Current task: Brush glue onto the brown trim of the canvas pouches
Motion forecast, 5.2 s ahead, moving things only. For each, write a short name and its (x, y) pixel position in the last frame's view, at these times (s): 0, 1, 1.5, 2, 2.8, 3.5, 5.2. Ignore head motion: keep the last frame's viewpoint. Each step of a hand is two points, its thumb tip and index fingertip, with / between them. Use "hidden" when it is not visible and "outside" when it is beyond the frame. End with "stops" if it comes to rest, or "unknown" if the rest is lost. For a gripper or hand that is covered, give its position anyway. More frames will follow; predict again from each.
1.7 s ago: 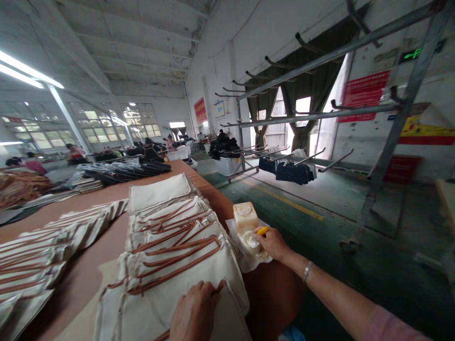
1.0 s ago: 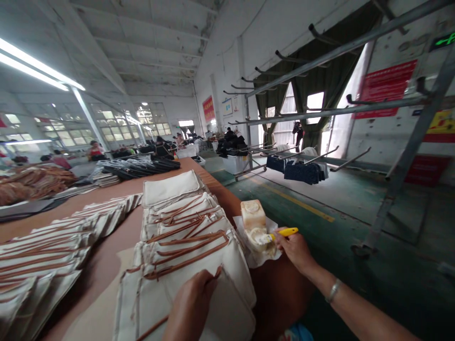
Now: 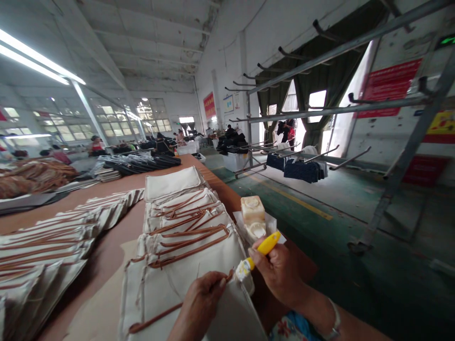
yellow-handled glue brush: (259, 254) (262, 259) (318, 233) (306, 251) (281, 256) (258, 260) hidden
canvas pouch with brown trim: (199, 320) hidden hidden hidden (185, 318) (196, 325) outside
right hand: (252, 247)/(252, 254) (259, 242)/(263, 250) (326, 220)/(324, 235) (309, 237)/(312, 248) unknown

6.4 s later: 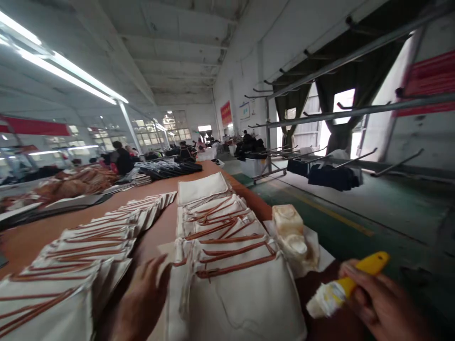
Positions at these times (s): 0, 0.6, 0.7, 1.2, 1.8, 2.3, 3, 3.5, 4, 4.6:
yellow-handled glue brush: (348, 284) (360, 273) (357, 269) (380, 283) (419, 305) (421, 305) (366, 278) (321, 261) (325, 265) (343, 284)
canvas pouch with brown trim: (245, 305) (246, 293) (246, 294) (249, 309) (251, 332) outside (253, 330) (263, 332) (265, 336) outside
left hand: (167, 272)/(166, 263) (269, 262)/(270, 258) (270, 264)/(271, 263) (269, 276)/(271, 275) (276, 295)/(274, 299) (283, 332)/(290, 329) (276, 282)/(275, 276) (298, 291)/(298, 290) (305, 303)/(308, 305) (304, 325)/(299, 335)
right hand: (350, 265)/(355, 282) (364, 261)/(357, 268) (360, 258)/(355, 266) (382, 269)/(374, 278) (415, 286)/(413, 299) (418, 287)/(415, 298) (366, 265)/(361, 271) (319, 249)/(318, 260) (325, 254)/(321, 262) (337, 264)/(334, 276)

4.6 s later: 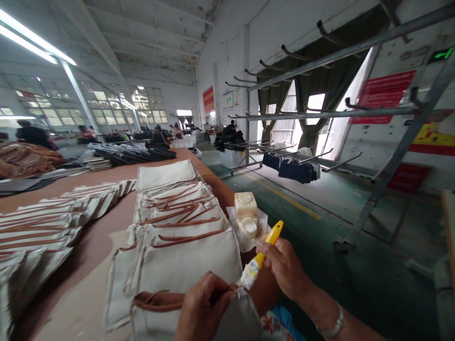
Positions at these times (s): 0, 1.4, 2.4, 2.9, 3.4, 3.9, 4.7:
yellow-handled glue brush: (262, 255) (311, 240) (289, 248) (293, 248) (267, 217) (256, 219) (269, 236)
canvas pouch with brown trim: (196, 322) (178, 305) (152, 335) (152, 340) (176, 313) (192, 294) (184, 308)
left hand: (230, 290)/(224, 298) (171, 284)/(160, 308) (182, 307)/(186, 305) (183, 331)/(201, 312) unknown
right hand: (259, 239)/(259, 249) (313, 230)/(310, 237) (288, 240)/(288, 245) (291, 241)/(292, 245) (263, 216)/(263, 218) (255, 222)/(252, 222) (269, 230)/(267, 234)

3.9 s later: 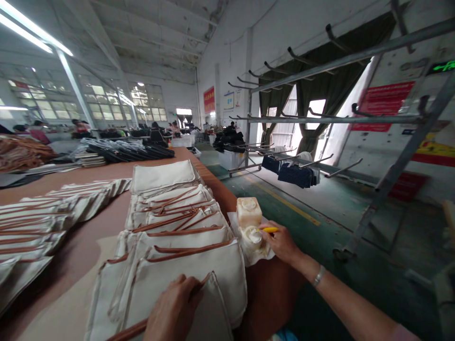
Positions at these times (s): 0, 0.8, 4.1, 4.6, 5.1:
yellow-handled glue brush: (264, 230) (283, 253) (301, 281) (303, 266) (282, 261)
canvas pouch with brown trim: (192, 320) outside outside hidden hidden
canvas pouch with brown trim: (191, 265) (191, 265) (192, 283) (202, 292) (218, 329)
left hand: (195, 294)/(198, 297) (215, 302)/(214, 304) (212, 246)/(210, 250) (227, 261)/(231, 262) (238, 297)/(242, 306)
right hand: (263, 234)/(259, 233) (284, 247)/(280, 250) (304, 264)/(303, 275) (307, 254)/(301, 261) (282, 251)/(277, 258)

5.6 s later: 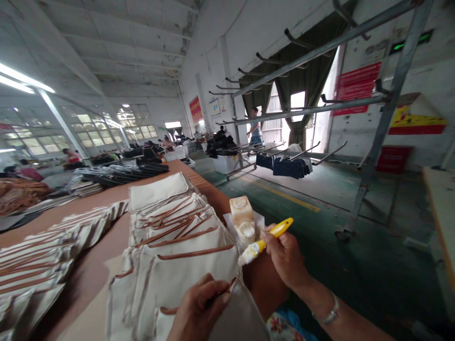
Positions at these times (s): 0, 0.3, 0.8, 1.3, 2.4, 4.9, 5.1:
yellow-handled glue brush: (265, 242) (255, 257) (259, 266) (328, 217) (242, 248) hidden hidden
canvas pouch with brown trim: (210, 320) (206, 333) (209, 333) (206, 298) (198, 324) hidden outside
left hand: (233, 293)/(232, 306) (233, 312)/(232, 318) (228, 310)/(226, 320) (160, 211)/(176, 243) (218, 281)/(221, 284) outside outside
right hand: (263, 232)/(262, 239) (253, 242)/(256, 252) (253, 250)/(256, 259) (330, 206)/(332, 214) (237, 240)/(241, 249) unknown

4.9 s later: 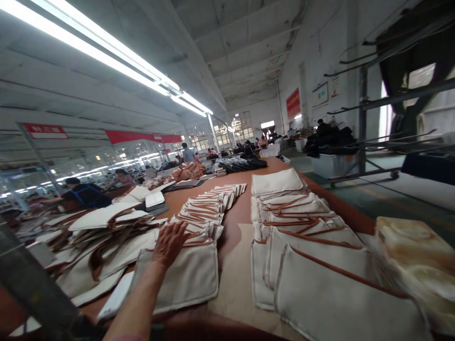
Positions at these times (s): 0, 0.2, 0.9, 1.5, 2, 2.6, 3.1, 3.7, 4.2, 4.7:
canvas pouch with brown trim: (176, 277) (287, 267) stops
canvas pouch with brown trim: (338, 305) (338, 305) (338, 305) (360, 274) (362, 286) (420, 333) (401, 340) outside outside outside
left hand: (192, 231)/(191, 228) (189, 270)/(180, 267) (307, 264)/(305, 252) (365, 271)/(367, 275) (362, 268)/(360, 278) (398, 302)/(397, 308) (390, 322)/(384, 313) outside outside outside

